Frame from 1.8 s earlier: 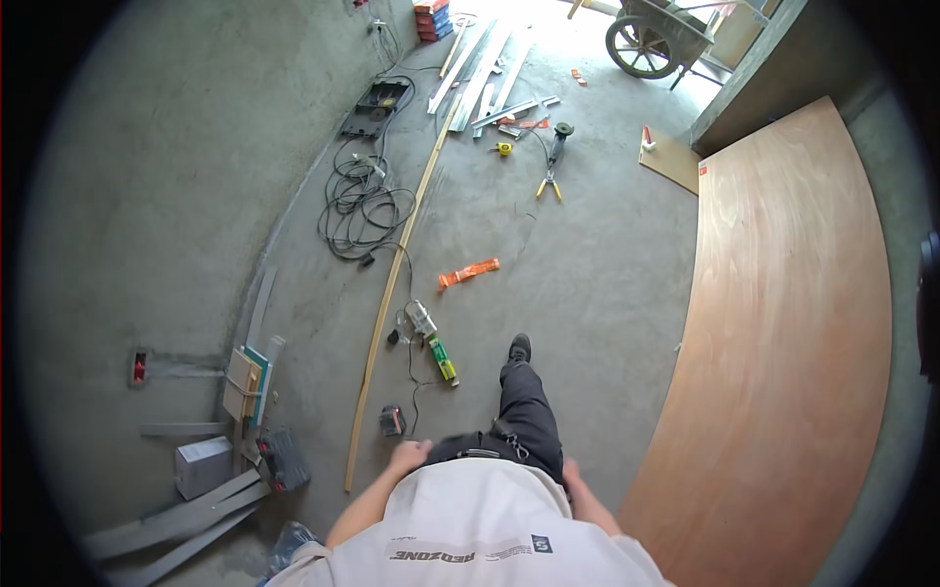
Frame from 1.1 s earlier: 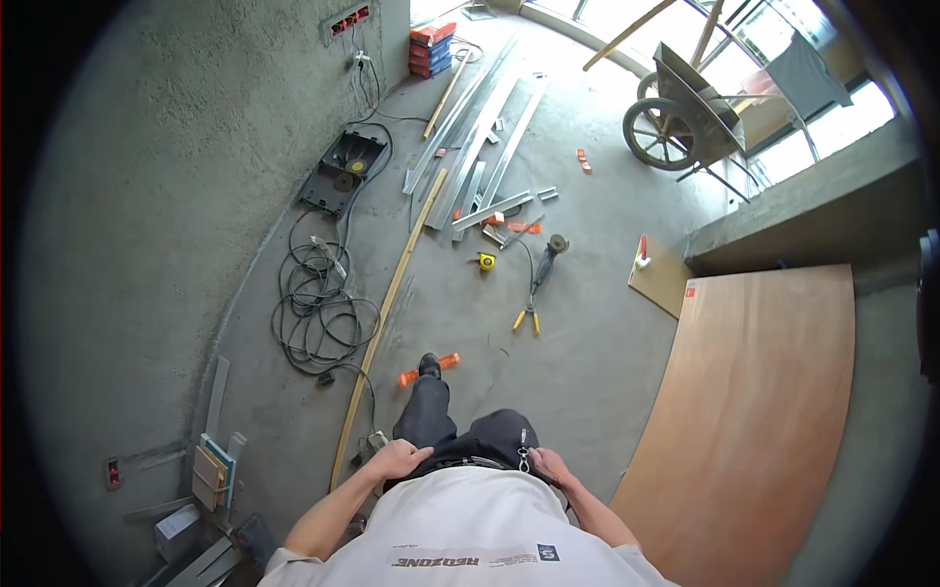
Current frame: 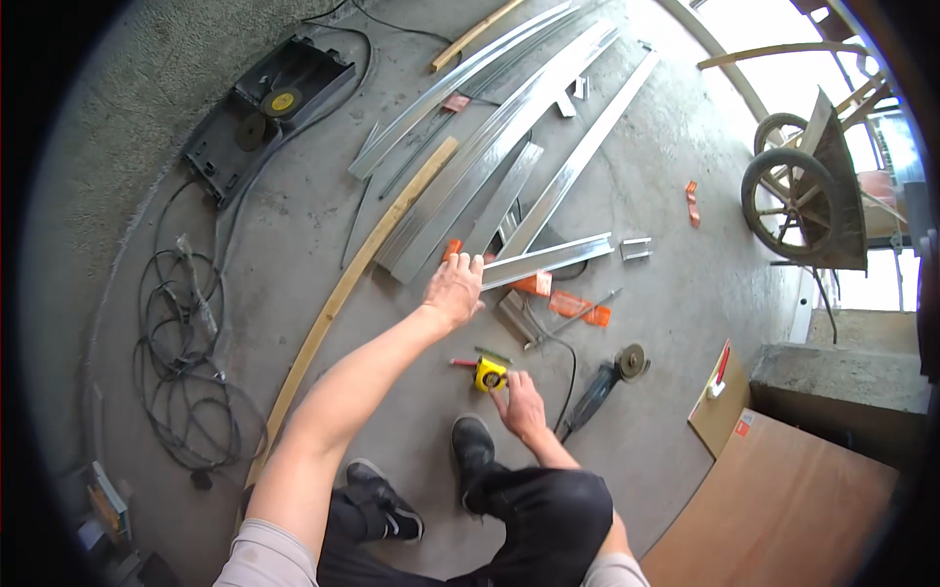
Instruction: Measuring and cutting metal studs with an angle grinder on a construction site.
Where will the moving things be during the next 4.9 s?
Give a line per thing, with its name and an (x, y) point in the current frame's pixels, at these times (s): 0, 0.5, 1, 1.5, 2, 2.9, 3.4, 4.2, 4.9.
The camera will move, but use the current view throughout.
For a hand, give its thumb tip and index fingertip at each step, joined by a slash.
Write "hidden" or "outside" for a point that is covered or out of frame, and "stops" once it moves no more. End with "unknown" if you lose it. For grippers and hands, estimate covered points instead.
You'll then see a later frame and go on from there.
yellow tape measure: (491, 376) (484, 383) (465, 391) (445, 400) (398, 409) (425, 321) (417, 419) (460, 432) (510, 444)
short metal stud: (538, 261) (486, 251) (357, 392) (332, 440) (324, 465) (361, 412) (337, 432) (309, 335) (263, 321)
short metal stud with orange label: (501, 201) (461, 240) (341, 379) (321, 440) (312, 466) (353, 406) (329, 427) (308, 327) (262, 315)
left hand: (475, 293)/(471, 263) (422, 303)/(421, 277) (320, 456)/(306, 432) (366, 448)/(354, 430) (359, 434)/(359, 429) (288, 470)/(289, 470) (343, 454)/(317, 435) (300, 346)/(305, 320) (463, 396)/(454, 365)
right hand: (494, 390)/(506, 376) (490, 377)/(495, 366) (468, 383)/(472, 353) (455, 407)/(456, 372) (433, 395)/(402, 380) (442, 314)/(426, 306) (437, 415)/(413, 406) (586, 391)/(607, 394) (573, 395)/(581, 385)

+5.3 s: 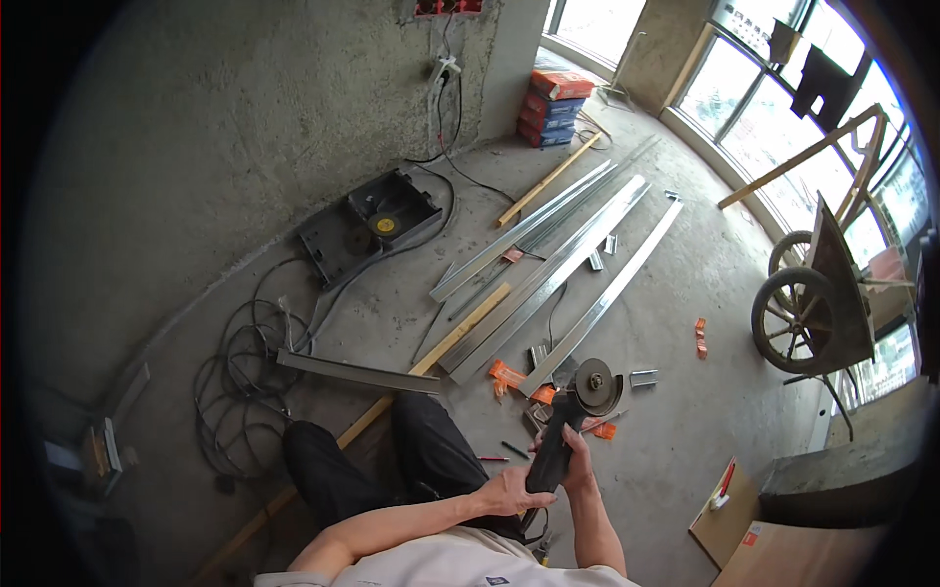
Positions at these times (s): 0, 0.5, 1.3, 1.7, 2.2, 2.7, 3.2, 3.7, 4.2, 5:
angle grinder: (567, 420) (569, 443) (582, 444) (576, 462) (584, 448) (596, 448) (556, 437) (554, 433) stops
short metal stud: (357, 373) (357, 373) (341, 360) (352, 367) (385, 393) (395, 416) stops
left hand: (554, 501)/(541, 485) (534, 509)/(563, 485) (435, 390)/(433, 381) (422, 386)/(421, 384) (479, 431)/(465, 415) (487, 443)/(474, 428) stops
right hand: (564, 425)/(549, 424) (576, 437)/(558, 439) (582, 448)/(577, 447) (573, 468)/(572, 466) (581, 457)/(584, 452) (593, 458)/(604, 435) (577, 449)/(574, 421) (573, 443)/(573, 419) stops

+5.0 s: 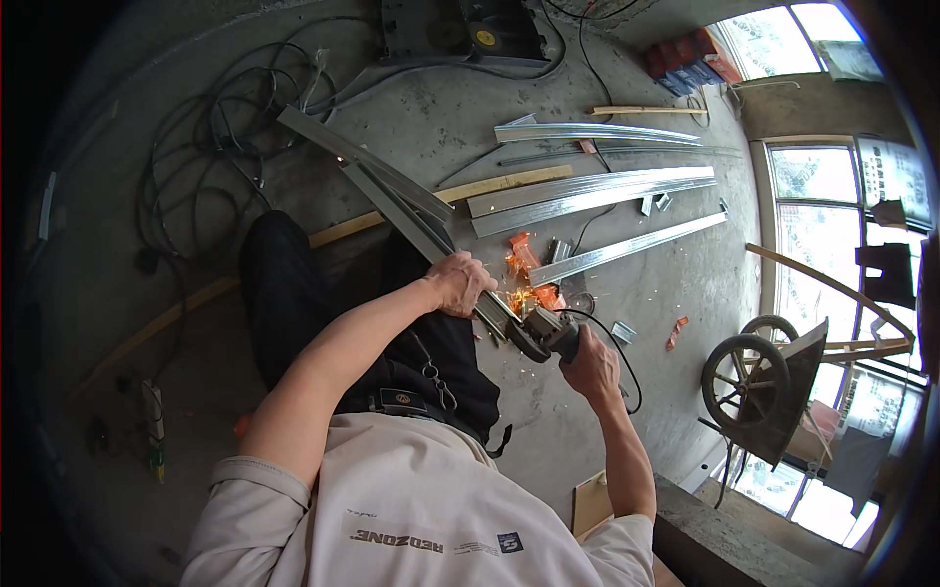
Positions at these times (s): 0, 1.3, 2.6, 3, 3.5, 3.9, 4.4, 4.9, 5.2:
angle grinder: (558, 338) (551, 356) (563, 367) (545, 397) (564, 385) (589, 374) (567, 351) (559, 344) (560, 342)
short metal stud: (429, 245) (430, 250) (313, 180) (288, 184) stops
short metal stud with orange label: (367, 161) (367, 161) (367, 161) (369, 164) (406, 196) (434, 231) (433, 249) stops
left hand: (477, 308)/(479, 293) (480, 302)/(477, 291) (369, 217)/(374, 202) (391, 209)/(404, 186) (454, 261)/(445, 236) (472, 314)/(463, 270) (476, 312)/(469, 291) (481, 310)/(472, 290) (483, 312)/(472, 290)
right hand: (567, 359)/(579, 337) (561, 374)/(572, 344) (560, 390)/(578, 369) (538, 413)/(557, 397) (555, 397)/(573, 385) (582, 391)/(602, 376) (573, 374)/(588, 351) (569, 365)/(583, 339) (569, 362)/(582, 335)

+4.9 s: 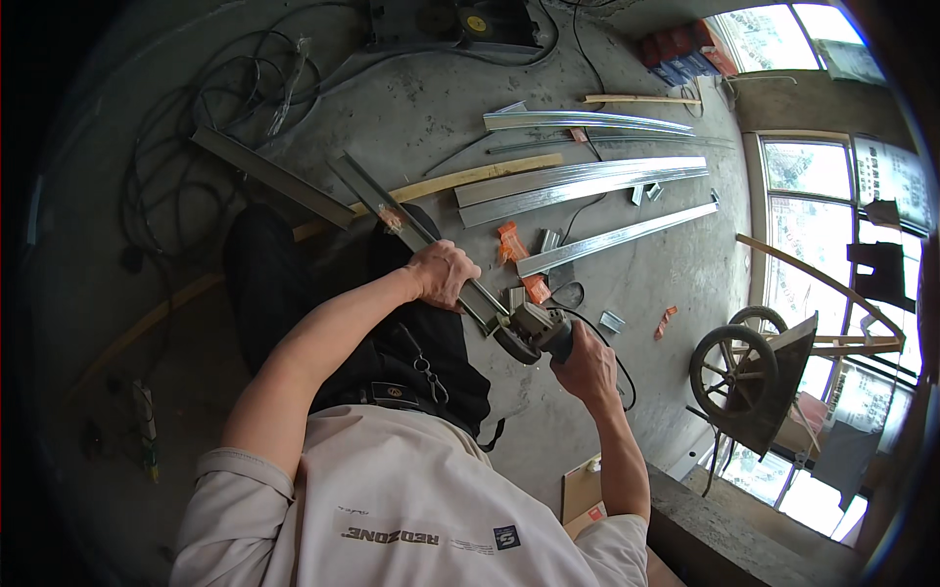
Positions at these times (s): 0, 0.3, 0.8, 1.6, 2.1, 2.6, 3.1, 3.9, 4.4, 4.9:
angle grinder: (548, 336) (548, 334) (545, 329) (563, 348) (539, 345) (538, 341) (536, 335) (539, 333) (527, 395) (514, 373)
short metal stud with orange label: (416, 238) (416, 236) (417, 236) (417, 235) (418, 239) (418, 239) (419, 238) (412, 232) (279, 156) (307, 157)
left hand: (469, 301)/(459, 281) (471, 304)/(460, 281) (469, 305)/(460, 283) (463, 294)/(461, 277) (465, 289)/(460, 277) (464, 293)/(460, 278) (466, 293)/(459, 276) (459, 283)/(454, 270) (310, 185)/(327, 164) (384, 209)/(389, 187)
right hand: (558, 358)/(571, 331) (557, 355)/(570, 327) (555, 351)/(568, 325) (569, 373)/(584, 349) (551, 366)/(562, 337) (550, 361)/(560, 331) (548, 353)/(557, 328) (550, 358)/(559, 324) (512, 398)/(507, 390) (497, 366)/(493, 365)

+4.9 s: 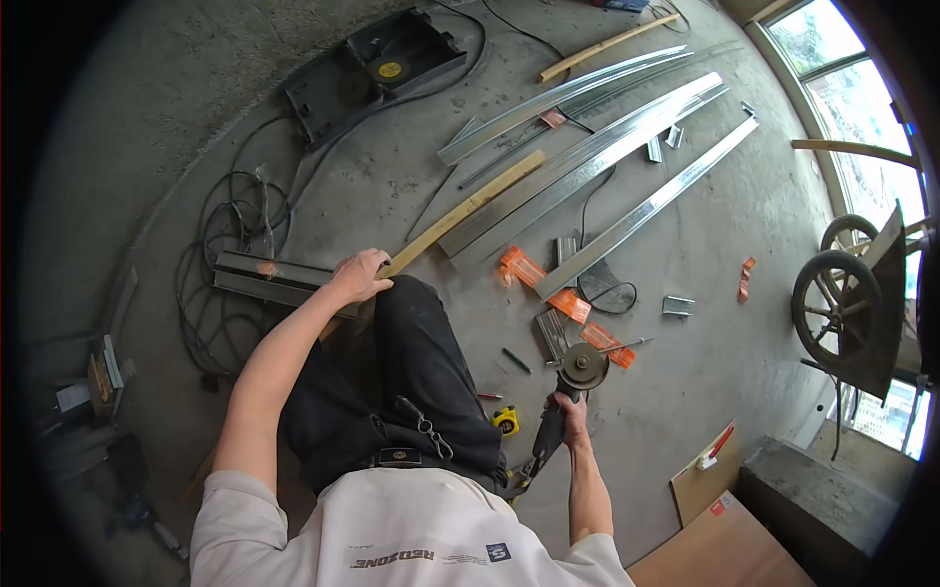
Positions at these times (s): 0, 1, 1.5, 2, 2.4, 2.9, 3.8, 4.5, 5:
angle grinder: (564, 402) (601, 423) (604, 411) (613, 419) stops
long nested metal studs: (583, 161) (583, 161) (583, 161) (583, 161) (587, 153) (578, 160) (492, 288) (453, 304) (539, 173)
left hand: (383, 285)/(381, 262) (529, 450)/(573, 448) (461, 420)/(479, 388) (435, 278)/(433, 246) (472, 261)/(469, 217) (473, 284)/(456, 235) (366, 459)/(357, 431) (355, 391)/(350, 386) (386, 385)/(367, 362)
right hand: (554, 394)/(553, 393) (590, 388)/(576, 384) (598, 385)/(599, 384) (614, 405)/(622, 407) (590, 424)/(608, 426) (527, 349)/(537, 340) (481, 288)/(468, 294) (450, 283)/(437, 285) (438, 242)/(444, 244)

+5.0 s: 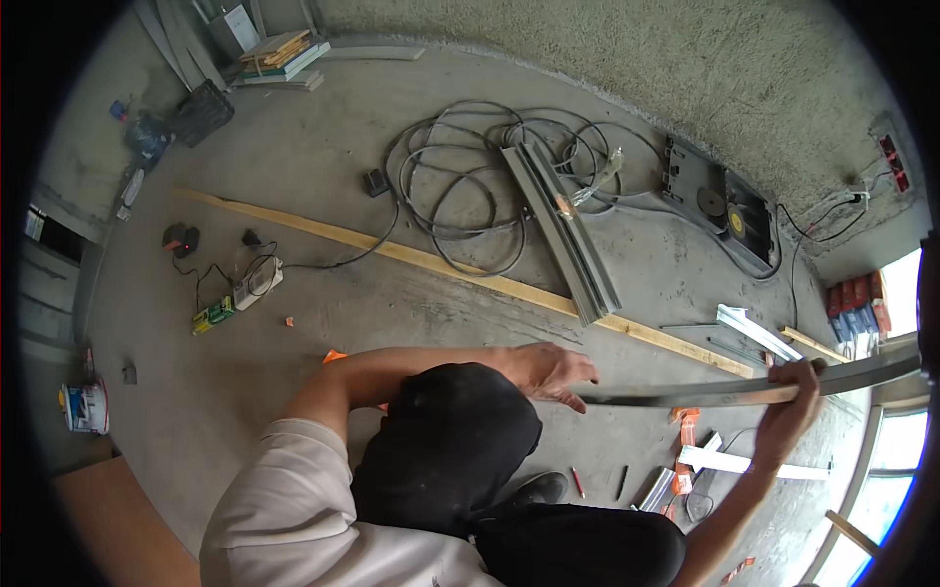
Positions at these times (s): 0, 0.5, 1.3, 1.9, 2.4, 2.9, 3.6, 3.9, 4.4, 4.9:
yellow tape measure: (575, 516) (575, 516) (575, 516) (575, 516) (575, 516) (575, 516) (575, 516) (563, 512) (547, 511) (561, 500)
long nested metal studs: (764, 390) (520, 302) (681, 150) (561, 142) (654, 270) (591, 404) (589, 401) (595, 397) (606, 401) (614, 400)
dark green marker: (621, 481) (621, 481) (621, 481) (621, 481) (621, 481) (621, 481) (610, 476) (572, 503) (581, 487) (604, 484)
left hand: (582, 401)/(594, 369) (330, 223)/(406, 198) (615, 212)/(615, 193) (597, 308)/(605, 286) (428, 307)/(425, 284) (436, 388)/(437, 362) (418, 363)/(427, 332) (430, 358)/(444, 336) (438, 346)/(450, 342) (465, 372)/(475, 367)
right hand: (804, 371)/(795, 374) (670, 449)/(680, 431) unknown

